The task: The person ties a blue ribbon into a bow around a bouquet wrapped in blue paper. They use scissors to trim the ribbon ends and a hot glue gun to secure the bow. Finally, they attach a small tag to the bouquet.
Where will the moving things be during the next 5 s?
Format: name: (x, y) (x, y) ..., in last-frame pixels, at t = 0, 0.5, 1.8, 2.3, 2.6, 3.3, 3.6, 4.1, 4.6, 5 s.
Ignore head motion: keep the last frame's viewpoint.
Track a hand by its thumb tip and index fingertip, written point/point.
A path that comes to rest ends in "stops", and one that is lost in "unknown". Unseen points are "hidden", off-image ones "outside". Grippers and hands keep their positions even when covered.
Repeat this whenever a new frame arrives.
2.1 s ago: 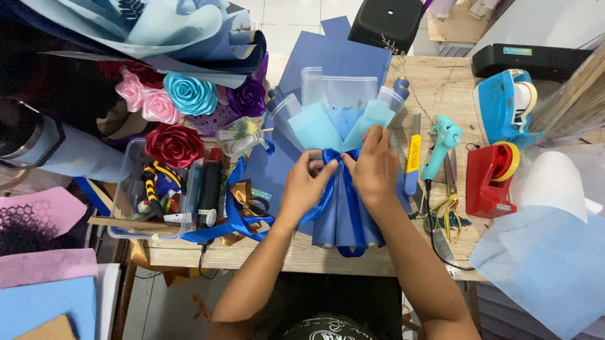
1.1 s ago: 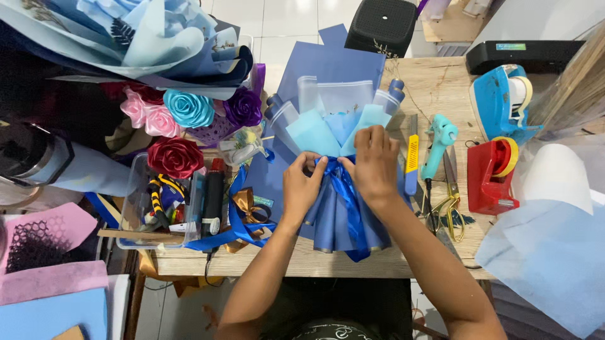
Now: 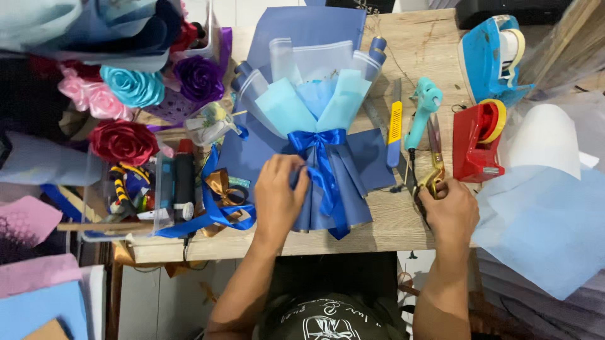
gold-handled scissors: (437, 170) (460, 183) (371, 166) (380, 142) (380, 147) (383, 128) (378, 130) (377, 133) (372, 127) (369, 133)
left hand: (303, 170)/(302, 167) (331, 199)/(326, 187) (332, 220)/(329, 199) (330, 210)/(323, 203) (309, 183)/(316, 176) (321, 164)/(311, 166) (316, 148)/(312, 146) (324, 143)/(317, 148) (324, 144)/(311, 143) (327, 156)/(324, 142)
right hand: (421, 191)/(437, 192) (447, 202)/(457, 195) (332, 203)/(350, 201) (339, 172)/(359, 172) (335, 176)/(356, 180) (334, 153)/(356, 164) (322, 154)/(345, 164) (326, 153)/(349, 166) (320, 159)/(341, 165) (321, 165)/(343, 168)

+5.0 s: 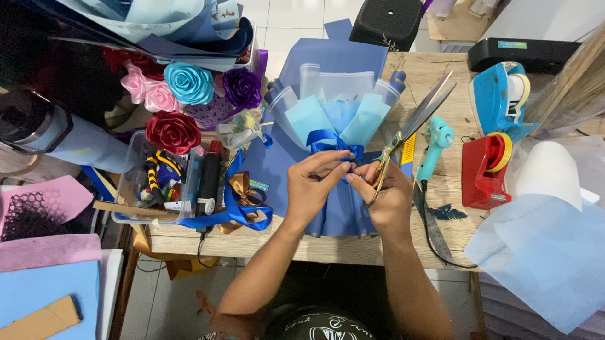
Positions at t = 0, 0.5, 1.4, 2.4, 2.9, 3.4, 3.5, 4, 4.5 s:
blue satin ribbon bow: (337, 146) (337, 154) (338, 155) (342, 157) stops
gold-handled scissors: (389, 149) (399, 133) (389, 199) (375, 213) stops
left hand: (352, 164)/(350, 151) (360, 188)/(366, 179) (334, 168)/(337, 150) (349, 181)/(351, 152) (346, 180)/(349, 151) stops
right hand: (343, 174)/(362, 179) (356, 168)/(378, 167) (373, 228)/(384, 227) (377, 246)/(399, 252) stops

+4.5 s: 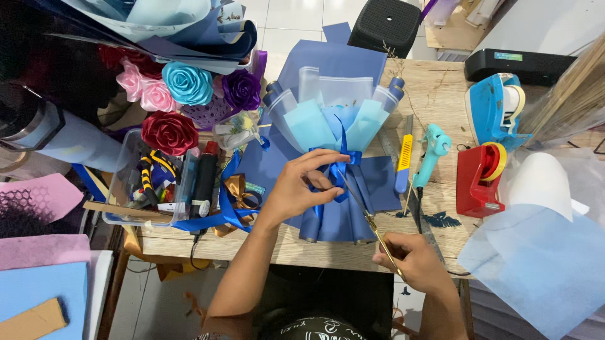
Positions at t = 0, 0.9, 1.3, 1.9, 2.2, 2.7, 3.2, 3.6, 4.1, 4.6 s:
blue satin ribbon bow: (342, 164) (343, 165) (342, 165) (343, 159) (340, 162) (335, 160) (335, 160) (334, 159) (341, 145) (331, 150)
gold-handled scissors: (370, 219) (371, 224) (371, 224) (371, 225) (378, 229) (455, 204) (451, 197) (449, 181) (371, 132) (354, 143)
left hand: (343, 190)/(347, 160) (342, 193)/(348, 164) (344, 194)/(350, 167) (346, 197)/(351, 168) (345, 192)/(347, 153) (311, 194)/(315, 181) (301, 194)/(315, 176) (327, 176)/(322, 173) (345, 162)/(341, 154) (328, 152)/(329, 151)
right hand: (370, 255)/(396, 261) (371, 257)/(401, 262) (370, 256)/(401, 262) (369, 258)/(397, 264) (375, 262)/(401, 268) (436, 210)/(446, 225) (432, 203)/(444, 216) (427, 198)/(431, 208) (342, 158)/(351, 156) (333, 176)/(340, 174)

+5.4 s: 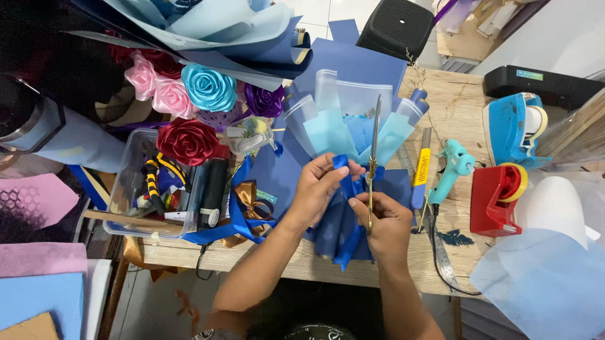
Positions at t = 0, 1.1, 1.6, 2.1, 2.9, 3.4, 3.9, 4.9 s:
blue satin ribbon bow: (351, 173) (365, 175) (366, 174) (358, 175) stops
gold-handled scissors: (372, 168) (407, 165) (407, 166) (375, 214) (374, 212) (375, 213) (380, 216) (379, 221)
left hand: (350, 168)/(350, 165) (375, 201)/(370, 172) (373, 194)/(363, 176) (342, 167)/(326, 160) (342, 167)/(321, 161) (344, 168)/(322, 162) (348, 173)/(326, 164) (353, 175)/(331, 167)
right hand: (349, 199)/(355, 197) (377, 198)/(384, 191) (378, 194)/(384, 196) (360, 252)/(383, 256) (361, 250)/(381, 254) (364, 252)/(386, 259) (369, 252)/(390, 260) (366, 257)/(382, 260)

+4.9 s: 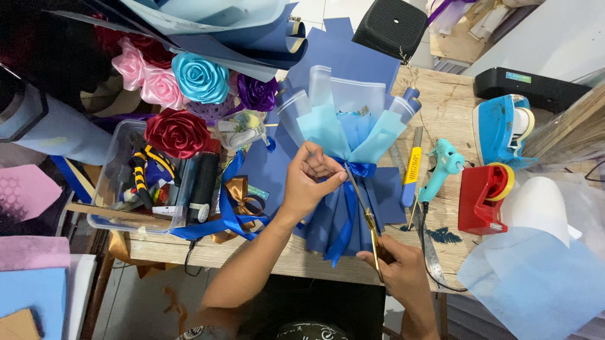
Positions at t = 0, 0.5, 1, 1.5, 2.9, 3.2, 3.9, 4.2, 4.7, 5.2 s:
gold-handled scissors: (370, 219) (429, 240) (459, 227) (488, 255) stops
left hand: (345, 173)/(323, 164) (353, 204)/(350, 204) (345, 175)/(344, 165) (340, 191)/(333, 182) (341, 186)/(332, 188) (352, 197)/(344, 186) (336, 168)/(330, 154) (357, 182)/(354, 177) (357, 180)/(353, 183) (339, 165)/(328, 158)
right hand: (356, 255)/(372, 257) (420, 237)/(419, 258) (440, 240)/(447, 241) (358, 167)/(358, 164) (353, 176)/(353, 175) (361, 172)/(363, 173) (385, 177)/(382, 165) (369, 171)/(371, 167) (371, 151)/(372, 157) (362, 159)/(372, 157)

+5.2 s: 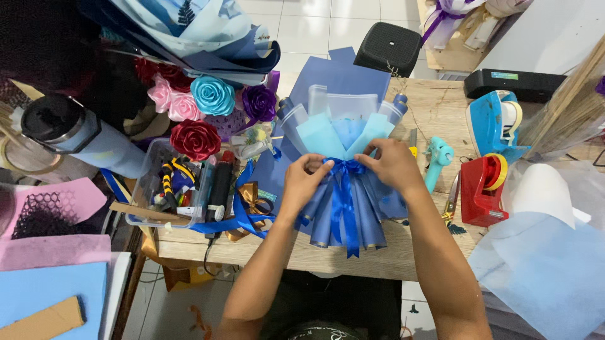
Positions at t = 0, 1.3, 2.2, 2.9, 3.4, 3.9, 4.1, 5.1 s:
bouquet wrapped in blue paper: (344, 142) (389, 111) (381, 137) (381, 160) (350, 158) (350, 158) (349, 155) (342, 154)
blue satin ribbon bow: (344, 167) (373, 153) (336, 142) (340, 135) (343, 123) stops
turquoise hot glue gun: (438, 159) (438, 159) (438, 159) (438, 159) (438, 159) (438, 159) (439, 163) (457, 163)
left hand: (333, 164)/(325, 160) (341, 148)/(351, 136) (344, 172)/(335, 119) (324, 158)/(361, 110) (318, 186)/(312, 156) (289, 170)/(283, 150) (296, 191)/(282, 175) (298, 186)/(288, 184)
right hand: (355, 158)/(365, 157) (400, 151)/(405, 133) (499, 205)/(495, 196) (427, 230)/(418, 226) (393, 241)/(385, 251) (422, 183)/(435, 187) (424, 177)/(435, 182) (399, 186)/(411, 174)

